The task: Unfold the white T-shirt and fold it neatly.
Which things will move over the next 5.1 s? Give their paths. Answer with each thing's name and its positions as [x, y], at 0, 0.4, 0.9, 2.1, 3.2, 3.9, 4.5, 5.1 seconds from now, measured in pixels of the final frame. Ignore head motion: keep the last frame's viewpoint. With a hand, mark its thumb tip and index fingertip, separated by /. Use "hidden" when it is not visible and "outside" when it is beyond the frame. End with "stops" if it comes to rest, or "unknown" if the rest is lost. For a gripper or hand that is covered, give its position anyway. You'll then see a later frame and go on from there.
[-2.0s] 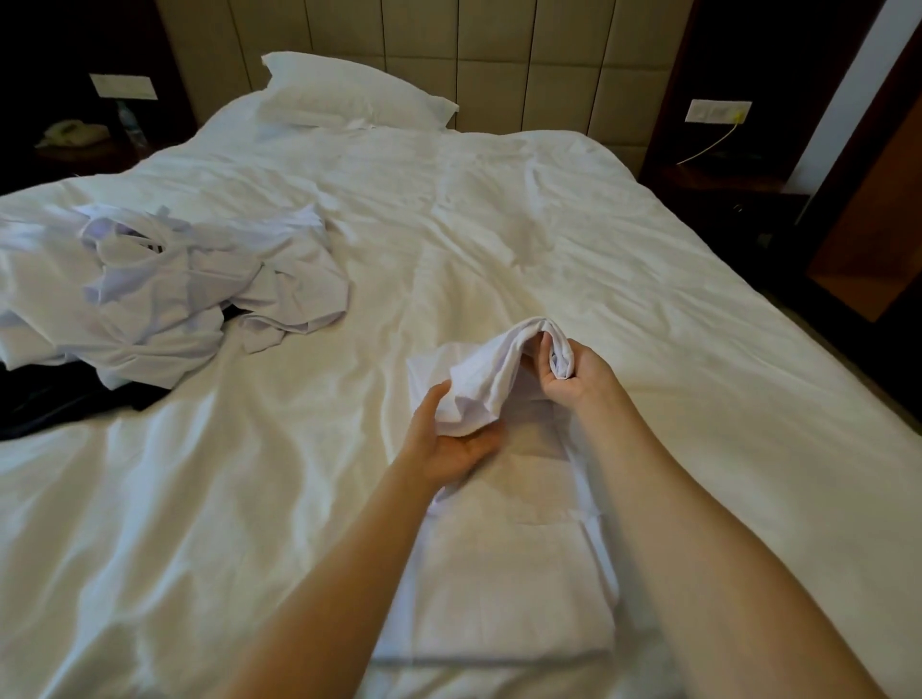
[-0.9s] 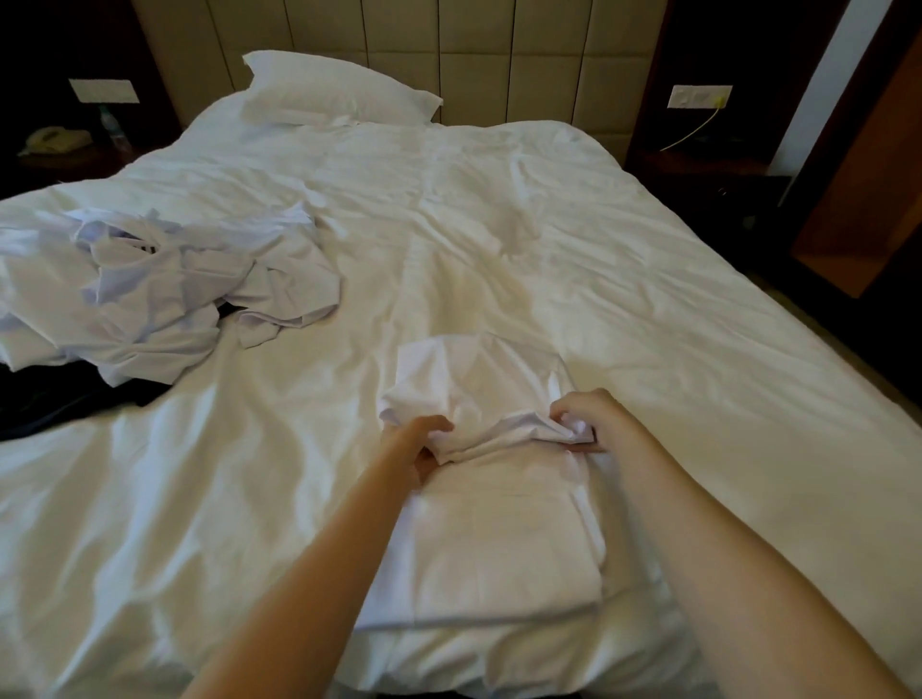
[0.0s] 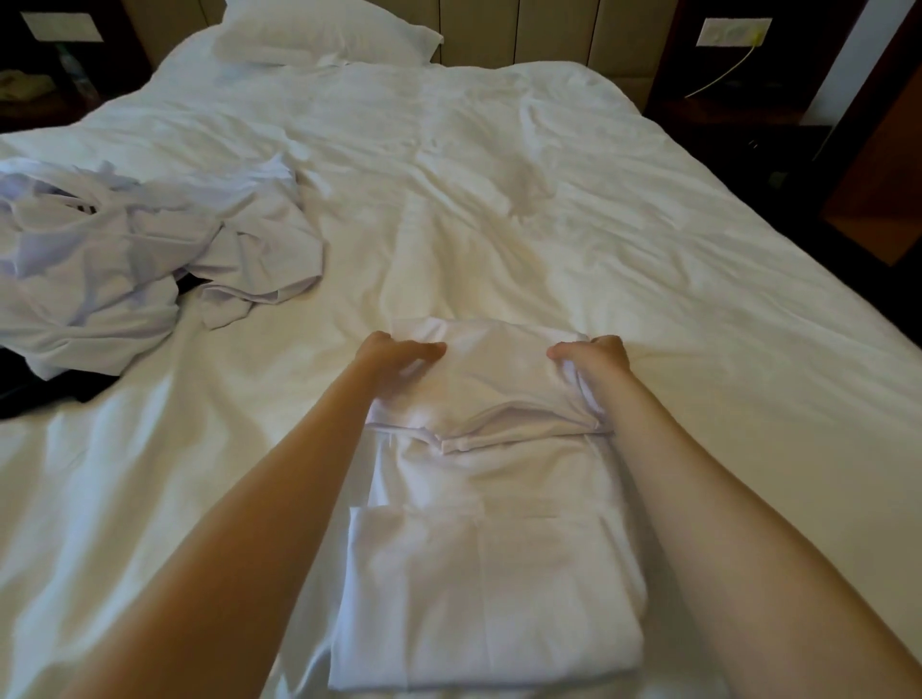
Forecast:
plain white T-shirt: [490, 490] [490, 464] [491, 454] [492, 461] [488, 458] [592, 375] [778, 353] [752, 377]
left hand: [442, 340]/[400, 348] [452, 363]/[412, 352] [408, 473]/[421, 471] [455, 557]/[442, 487] [345, 629]/[369, 622] [592, 497]/[602, 478] [858, 341]/[872, 324] [827, 421]/[748, 389]
right hand: [544, 346]/[567, 350] [546, 369]/[562, 356] [597, 466]/[607, 422] [505, 534]/[526, 472] [570, 575]/[562, 570] [742, 495]/[740, 445] outside [863, 440]/[854, 439]

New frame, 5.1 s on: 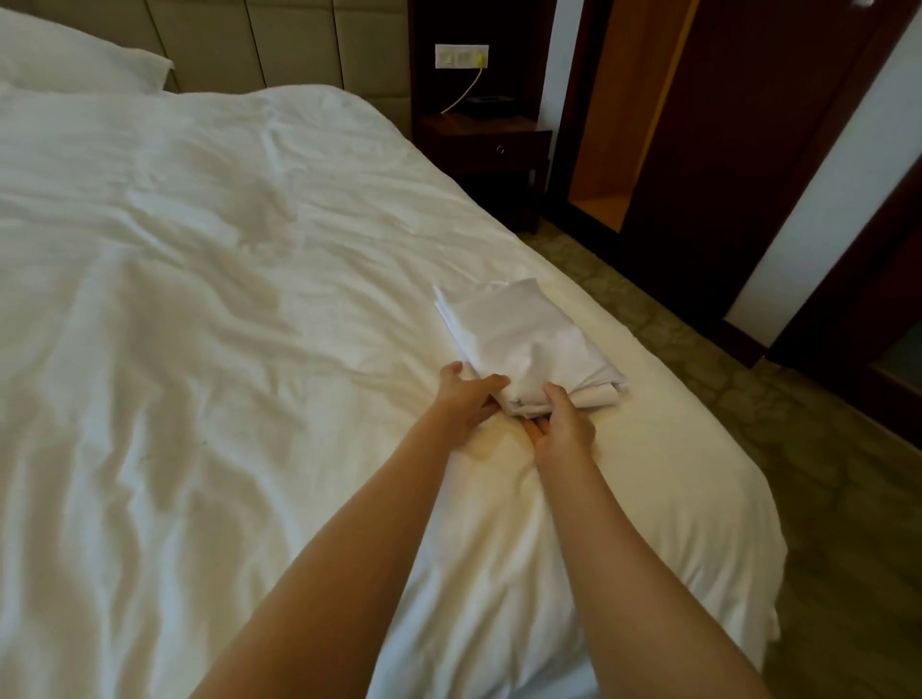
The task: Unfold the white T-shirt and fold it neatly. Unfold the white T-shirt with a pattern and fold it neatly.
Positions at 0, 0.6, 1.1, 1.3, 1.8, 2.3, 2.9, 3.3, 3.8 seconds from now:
plain white T-shirt: [527, 346] [547, 311] stops
white T-shirt with cactus print: outside outside outside outside outside outside outside outside [60, 513]
left hand: [510, 380]/[466, 367] [326, 384]/[311, 335] outside outside outside outside outside outside outside/[50, 690]
right hand: [536, 387]/[538, 387] [405, 400]/[423, 368] [154, 412]/[174, 362] [50, 454]/[70, 400] [18, 482]/[26, 459] [41, 454]/[52, 448] outside/[43, 458] [95, 495]/[107, 493] [227, 558]/[226, 560]

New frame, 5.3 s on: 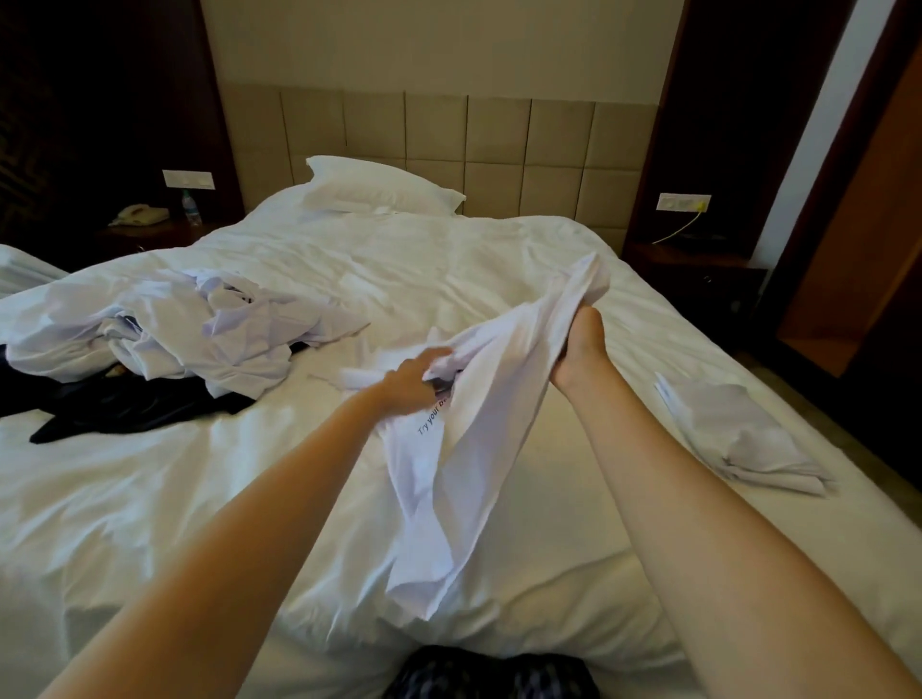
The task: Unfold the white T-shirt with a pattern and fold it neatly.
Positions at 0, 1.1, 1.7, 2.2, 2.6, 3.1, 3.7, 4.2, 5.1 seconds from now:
white T-shirt with cactus print: [468, 418] [492, 446] [488, 492] [468, 483] [480, 471] [496, 475] [489, 477] [486, 471] [481, 462]
left hand: [440, 394]/[446, 358] [523, 302]/[527, 312] [428, 432]/[430, 419] [394, 443]/[400, 421] [426, 421]/[429, 370] [439, 401]/[443, 387] [438, 388]/[429, 383] [428, 306]/[413, 334] [429, 331]/[411, 339]
right hand: [557, 289]/[534, 297] [544, 305]/[543, 315] [479, 446]/[489, 454] [472, 457]/[470, 464] [527, 376]/[518, 388] [559, 375]/[550, 366] [595, 368]/[610, 366] [612, 328]/[610, 342] [566, 322]/[565, 336]

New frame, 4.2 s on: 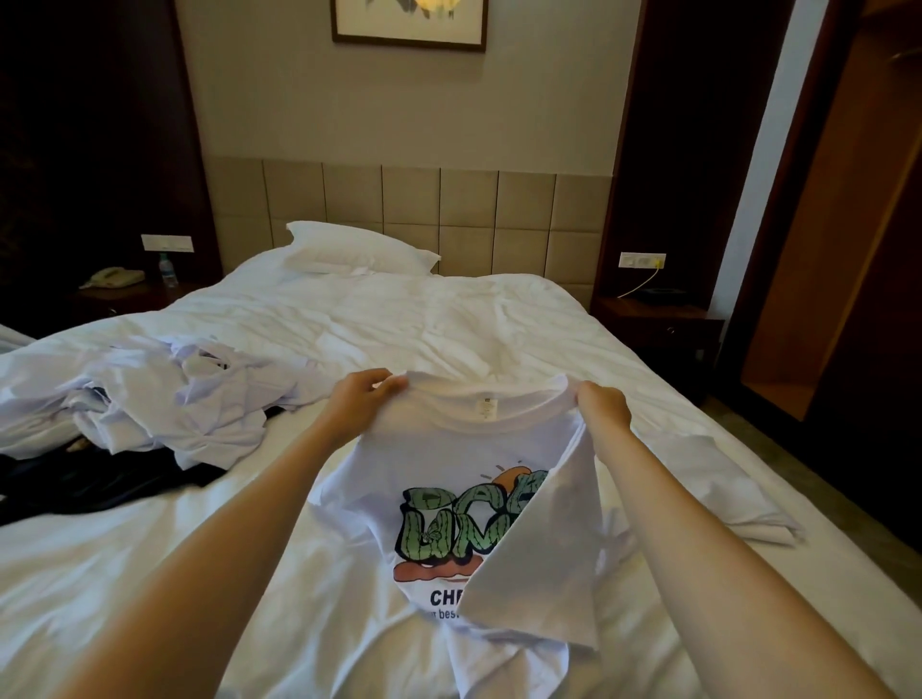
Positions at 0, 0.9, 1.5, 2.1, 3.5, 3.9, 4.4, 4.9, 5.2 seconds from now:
white T-shirt with cactus print: [464, 540] [461, 532] [452, 499] [456, 498] [440, 503] [465, 497] [468, 479] stops
left hand: [405, 374]/[390, 402] [407, 394]/[389, 402] [414, 377]/[401, 384] [449, 403]/[445, 400] [571, 431]/[558, 413] [522, 420]/[509, 404] [349, 430]/[329, 441] [355, 420]/[385, 444] [376, 408]/[385, 429]
right hand: [580, 390]/[578, 404] [538, 382]/[539, 395] [510, 372]/[510, 377] [476, 440]/[479, 432] [618, 425]/[653, 420] [606, 403]/[623, 384] [423, 420]/[419, 412] [367, 432]/[372, 432] [385, 396]/[384, 410]

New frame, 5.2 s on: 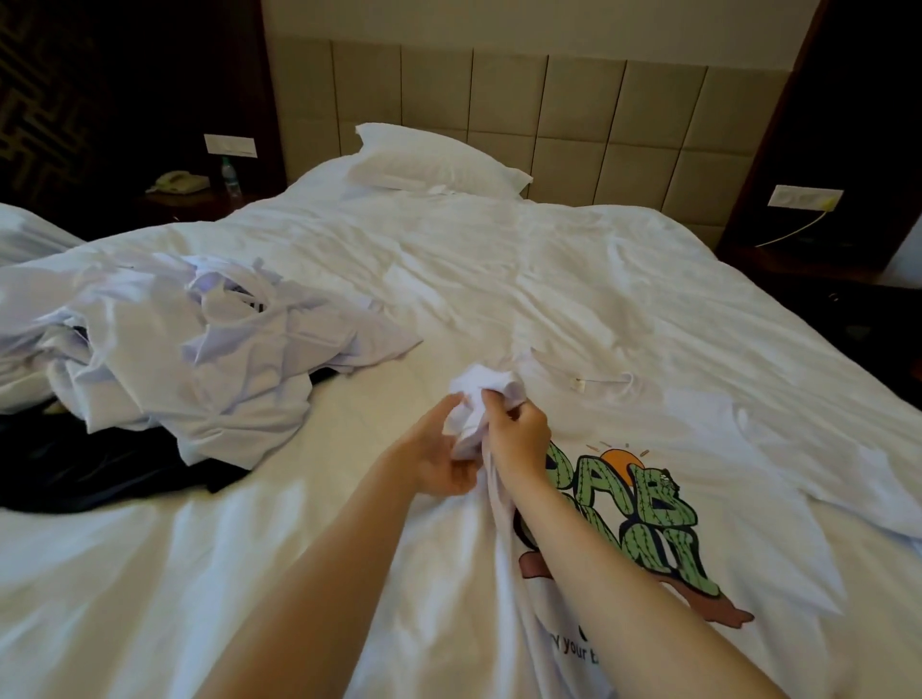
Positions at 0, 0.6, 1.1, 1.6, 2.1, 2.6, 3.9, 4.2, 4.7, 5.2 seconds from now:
white T-shirt with cactus print: [627, 551] [612, 553] [633, 573] [628, 585] [640, 625] [653, 665] outside outside outside outside
left hand: [469, 401]/[483, 438] [353, 423]/[315, 418] [514, 592]/[511, 623] [518, 654]/[528, 679] outside outside outside outside outside outside
right hand: [487, 388]/[487, 411] [408, 485]/[413, 442] [575, 565]/[538, 518] outside outside outside outside outside outside outside

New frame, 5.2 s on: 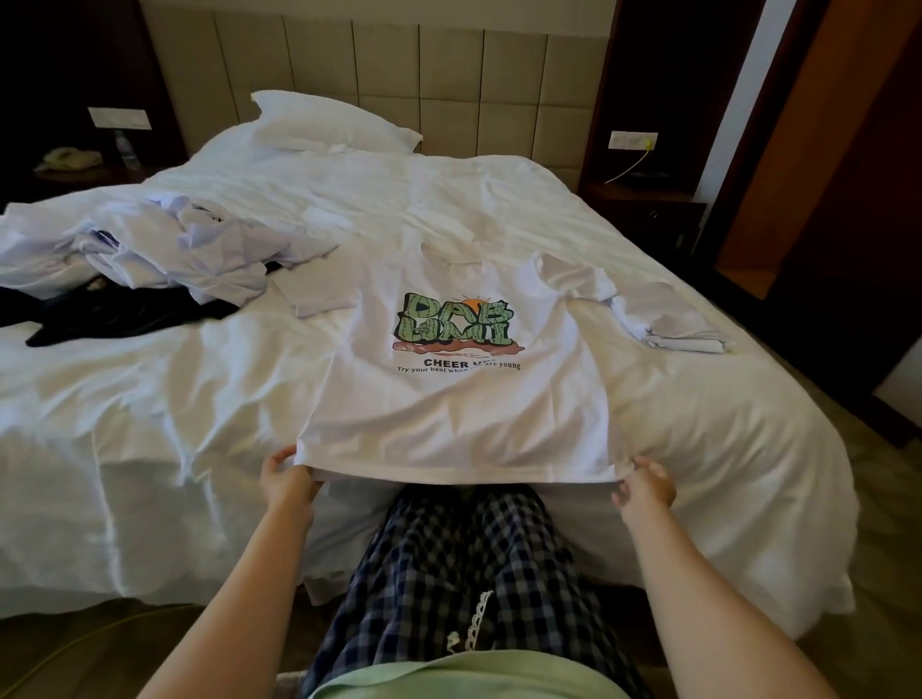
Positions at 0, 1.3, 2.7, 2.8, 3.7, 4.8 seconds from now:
white T-shirt with cactus print: [458, 350] [462, 351] [463, 352] [463, 352] [455, 354] [529, 382]
left hand: [312, 453]/[300, 448] [298, 467]/[293, 450] [329, 333]/[321, 334] [338, 323]/[329, 326] [391, 221]/[405, 231] [580, 287]/[580, 284]
right hand: [634, 473]/[630, 460] [669, 463]/[655, 468] [461, 313]/[459, 307] [446, 307]/[444, 304] [430, 264]/[425, 268] [555, 274]/[565, 285]

